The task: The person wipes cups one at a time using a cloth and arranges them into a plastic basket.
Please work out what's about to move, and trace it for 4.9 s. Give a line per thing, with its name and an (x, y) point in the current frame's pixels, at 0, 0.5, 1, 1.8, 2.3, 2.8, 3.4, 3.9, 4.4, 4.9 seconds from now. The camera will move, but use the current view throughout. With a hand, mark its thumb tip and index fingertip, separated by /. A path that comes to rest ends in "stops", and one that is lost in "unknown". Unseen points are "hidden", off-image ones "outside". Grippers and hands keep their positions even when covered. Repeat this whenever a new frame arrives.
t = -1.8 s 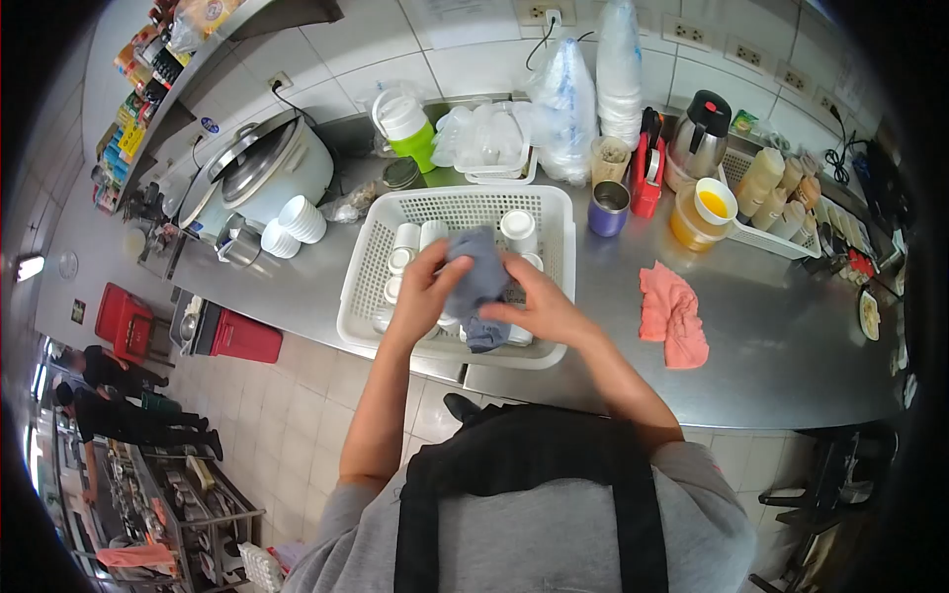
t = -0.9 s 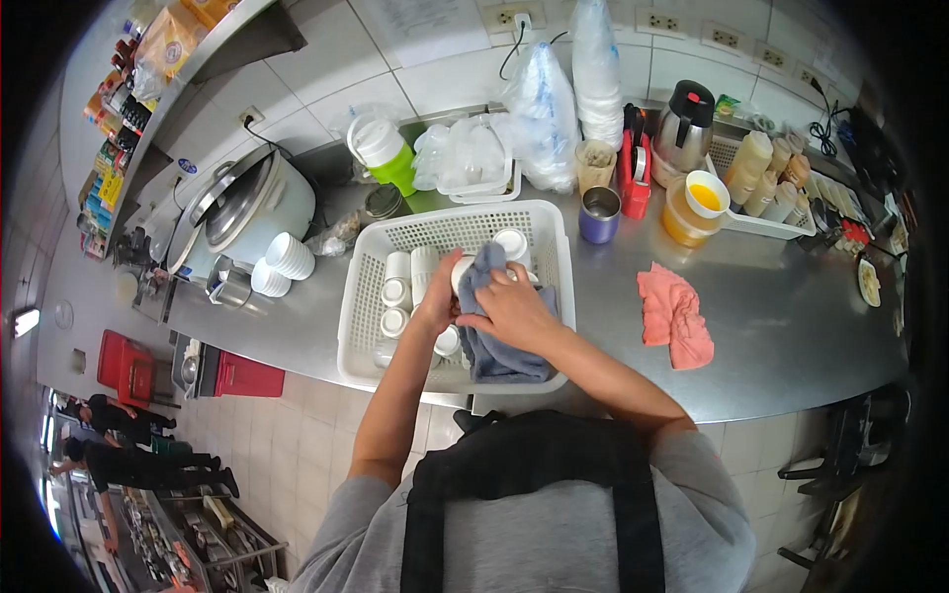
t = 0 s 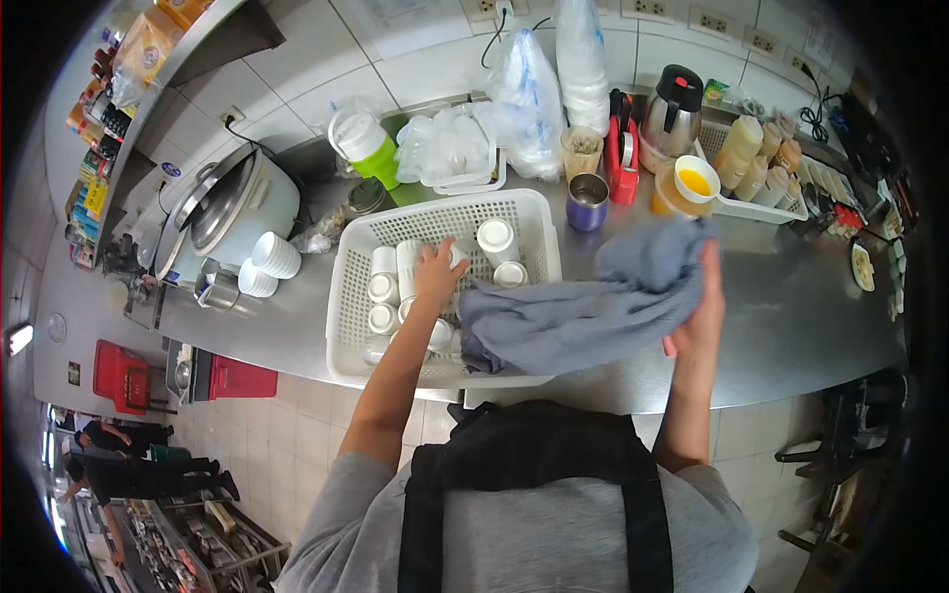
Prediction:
blue-grey cloth: (593, 311) (645, 304) (546, 324) (512, 331) (540, 310) (520, 346) (533, 341) (531, 342) (547, 320) (560, 325)
white ceramic cup: hidden (477, 310) (469, 302) (449, 282) (435, 283) (468, 295) (453, 244) (469, 234) stops
left hand: (466, 263)/(449, 241) (488, 316)/(483, 290) (426, 267)/(456, 270) (444, 268)/(451, 249) (411, 258)/(440, 281) (446, 280)/(448, 267) (462, 251)/(451, 225) (477, 266)/(470, 207) (483, 320)/(492, 270) (525, 285)/(506, 249)
right hand: (713, 242)/(671, 227) (759, 254)/(706, 193) (444, 336)/(458, 297) (473, 248)/(467, 289) (510, 258)/(507, 232) (469, 294)/(468, 298) (505, 294)/(515, 318) (503, 293)/(513, 318) (572, 249)/(546, 263) (593, 257)/(564, 267)

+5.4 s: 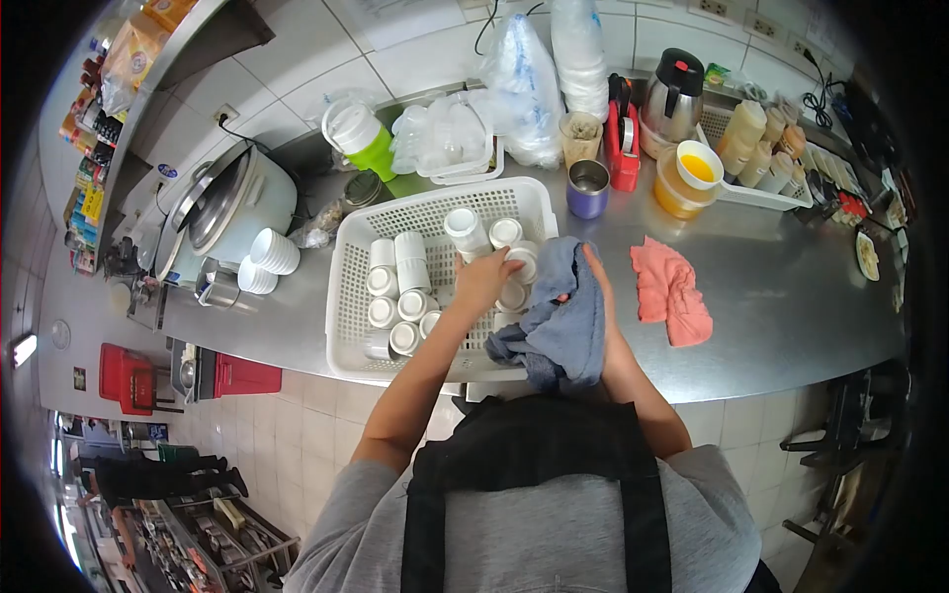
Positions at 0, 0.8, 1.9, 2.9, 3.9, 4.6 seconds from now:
blue-grey cloth: (560, 317) (564, 302) (524, 328) (534, 342) (524, 340) (558, 316)
white ceramic cup: (510, 295) (507, 297) (476, 289) (487, 289) (472, 290) (450, 264)
left hand: (520, 263)/(510, 254) (516, 315)/(509, 279) (477, 276)/(475, 259) (457, 252)/(481, 264) (455, 272)/(470, 274) (439, 252)/(424, 245)
right hand: (589, 245)/(562, 258) (603, 244)/(561, 237) (503, 245)/(479, 271) (507, 272)/(493, 243) (460, 331)/(474, 305) (554, 241)/(576, 234)

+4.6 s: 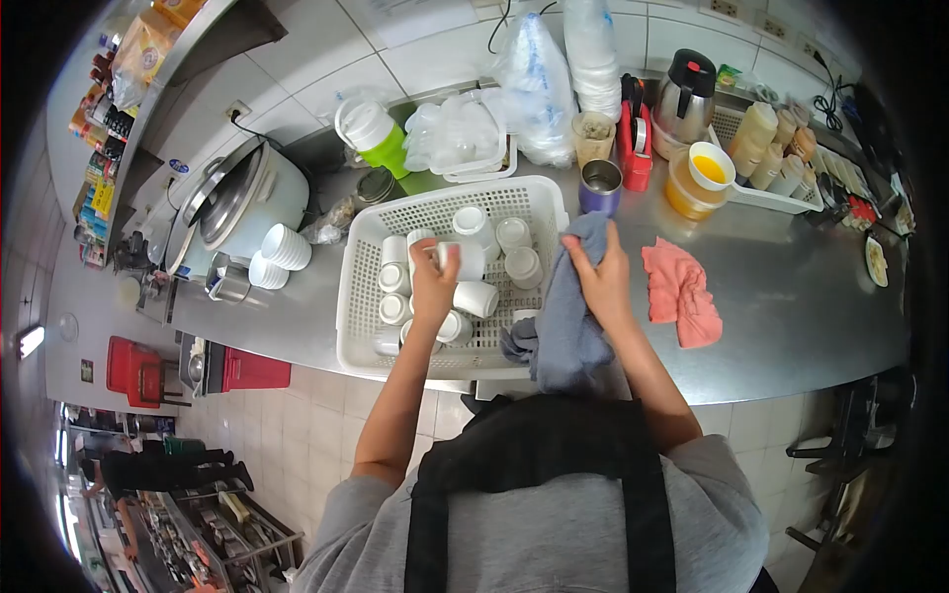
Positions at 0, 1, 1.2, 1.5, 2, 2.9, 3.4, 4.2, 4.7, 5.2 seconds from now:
blue-grey cloth: (569, 314) (568, 300) (570, 299) (542, 332) (543, 340) (591, 314) (584, 309) (556, 334) (543, 335) (549, 321)
white ceramic cup: (463, 261) (488, 267) stops
white ceramic cup: (525, 317) (525, 317) (525, 317) (525, 317) (525, 317) (525, 317) (534, 315) (498, 283) stops
left hand: (452, 249)/(437, 242) (481, 316)/(491, 287) (481, 276)/(470, 258) (464, 254)/(494, 270) (469, 257)/(491, 263) (498, 327)/(502, 293) (531, 323)/(528, 317) (473, 262)/(491, 264) (482, 269)/(484, 258) (469, 262)/(499, 291)
right hand: (567, 239)/(589, 233) (617, 228)/(580, 226) (617, 223)/(577, 226) (476, 334)/(494, 288) (480, 324)/(486, 289) (648, 223)/(621, 225) (594, 240)/(581, 244) (488, 302)/(501, 278) (506, 261)/(512, 270) (536, 286)/(539, 273)

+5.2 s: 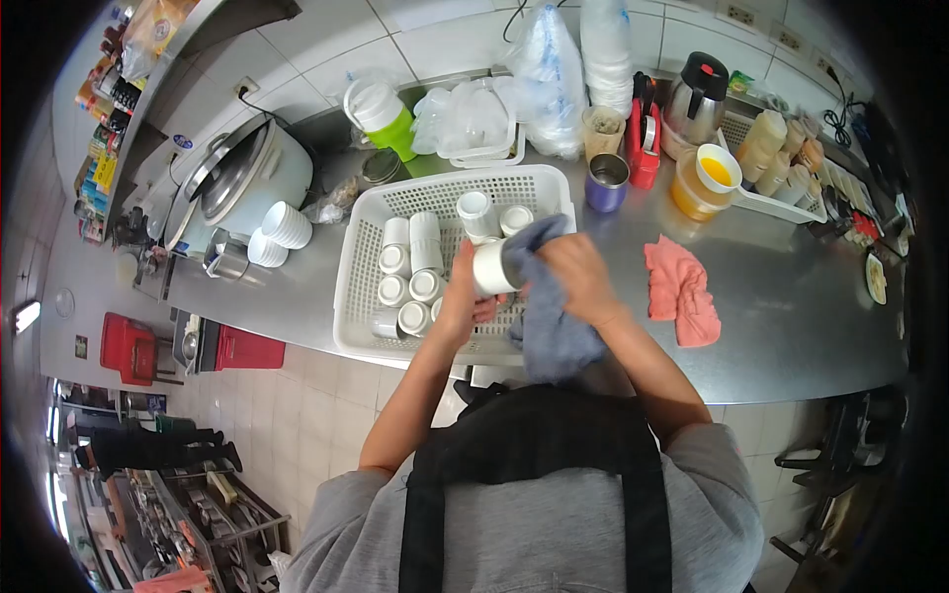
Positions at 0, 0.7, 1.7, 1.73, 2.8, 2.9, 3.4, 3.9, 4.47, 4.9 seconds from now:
blue-grey cloth: (552, 308) (589, 307) (560, 291) (557, 289) (545, 314) (548, 308) (548, 310) (548, 314) (548, 298) (547, 318)
white ceramic cup: (497, 267) (525, 287) stops
white ceramic cup: (424, 228) (424, 228) (427, 217) (432, 220) (498, 253) (502, 242) (494, 239) (491, 250) (495, 223) (491, 244)
left hand: (474, 244)/(503, 275) (482, 251)/(468, 225) (397, 209)/(415, 203) (401, 211)/(425, 206) (511, 263)/(508, 223) (482, 230)/(503, 213) (482, 243)/(493, 216) (469, 267)/(487, 221) (523, 290)/(516, 267) (425, 246)/(475, 247)
right hand: (541, 273)/(544, 259) (620, 228)/(612, 238) (559, 230)/(556, 212) (550, 234)/(549, 213) (526, 224)/(510, 261) (509, 251)/(521, 254) (513, 255)/(508, 262) (497, 272)/(500, 269) (515, 237)/(509, 239) (505, 286)/(508, 274)

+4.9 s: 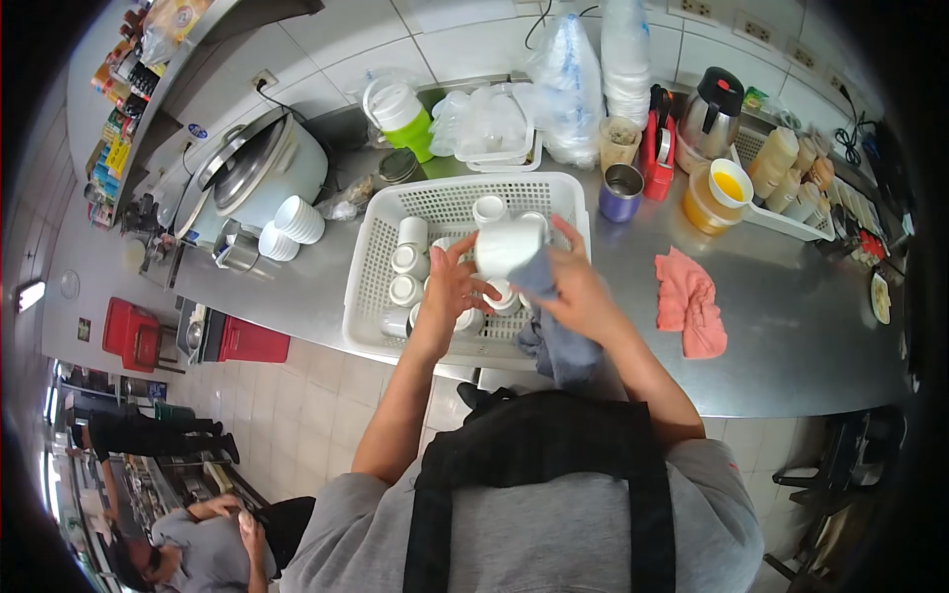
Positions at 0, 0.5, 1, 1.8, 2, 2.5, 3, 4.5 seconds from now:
blue-grey cloth: (560, 323) (526, 326) (534, 338) (590, 293) (572, 314) (590, 316) (736, 338) (597, 316)
white ceramic cup: (509, 248) (485, 290) (484, 302) (515, 269) (525, 274) (486, 265) (529, 327) hidden
white ceramic mug: (467, 320) (467, 320) (467, 320) (467, 320) (467, 320) (467, 320) (467, 320) (495, 285)
left hand: (444, 246)/(493, 250) (501, 303)/(461, 259) (507, 322)/(477, 277) (494, 250)/(528, 267) (502, 241)/(528, 259) (496, 276)/(468, 240) (528, 349)/(541, 312) (469, 253)/(493, 265)
right hand: (520, 289)/(524, 278) (505, 260)/(502, 266) (500, 275)/(498, 280) (598, 231)/(581, 236) (545, 267)/(543, 246) (608, 230)/(615, 245) unknown

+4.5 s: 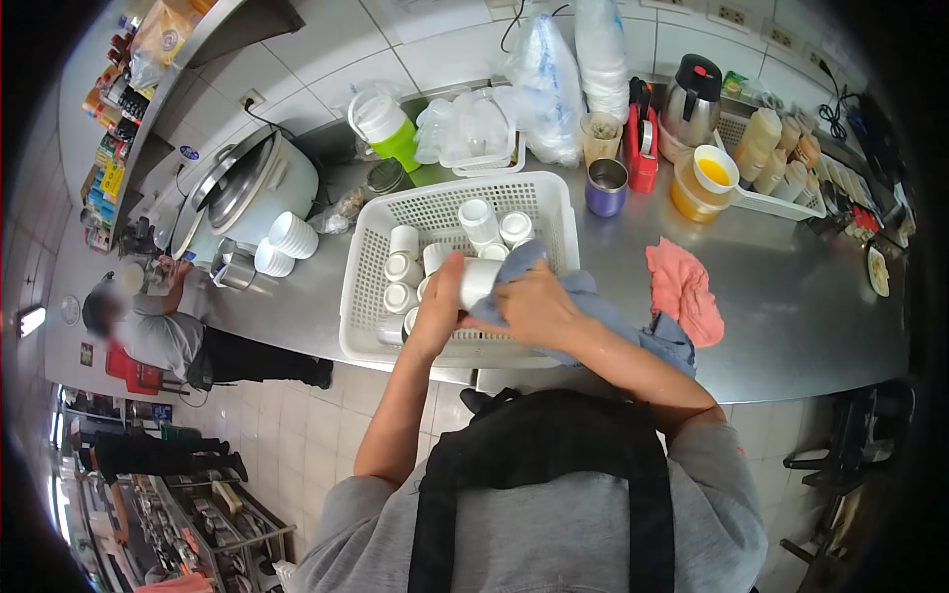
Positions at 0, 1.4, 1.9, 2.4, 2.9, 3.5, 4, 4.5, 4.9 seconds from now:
blue-grey cloth: (586, 308) (554, 319) (569, 296) (571, 304) (586, 311) (580, 285) (576, 296) (555, 319) (581, 302)
white ceramic mug: (480, 283) (487, 258) (537, 179) (512, 257) (533, 274) (507, 256) (527, 264) (485, 262) (485, 331)
left hand: (453, 254)/(479, 265) (470, 260)/(482, 246) (559, 333)/(560, 304) (537, 289)/(502, 228) (501, 283)/(513, 241) (499, 281)/(499, 261) (525, 295)/(529, 280) (473, 278)/(475, 260) (470, 314)/(483, 316)
right hand: (479, 329)/(502, 304) (487, 257)/(514, 275) (532, 207)/(544, 196) (516, 239)/(527, 246) (538, 226)/(533, 240) (564, 226)/(554, 225) (544, 207)/(521, 223) (538, 243)/(541, 264) (578, 221)/(575, 238)

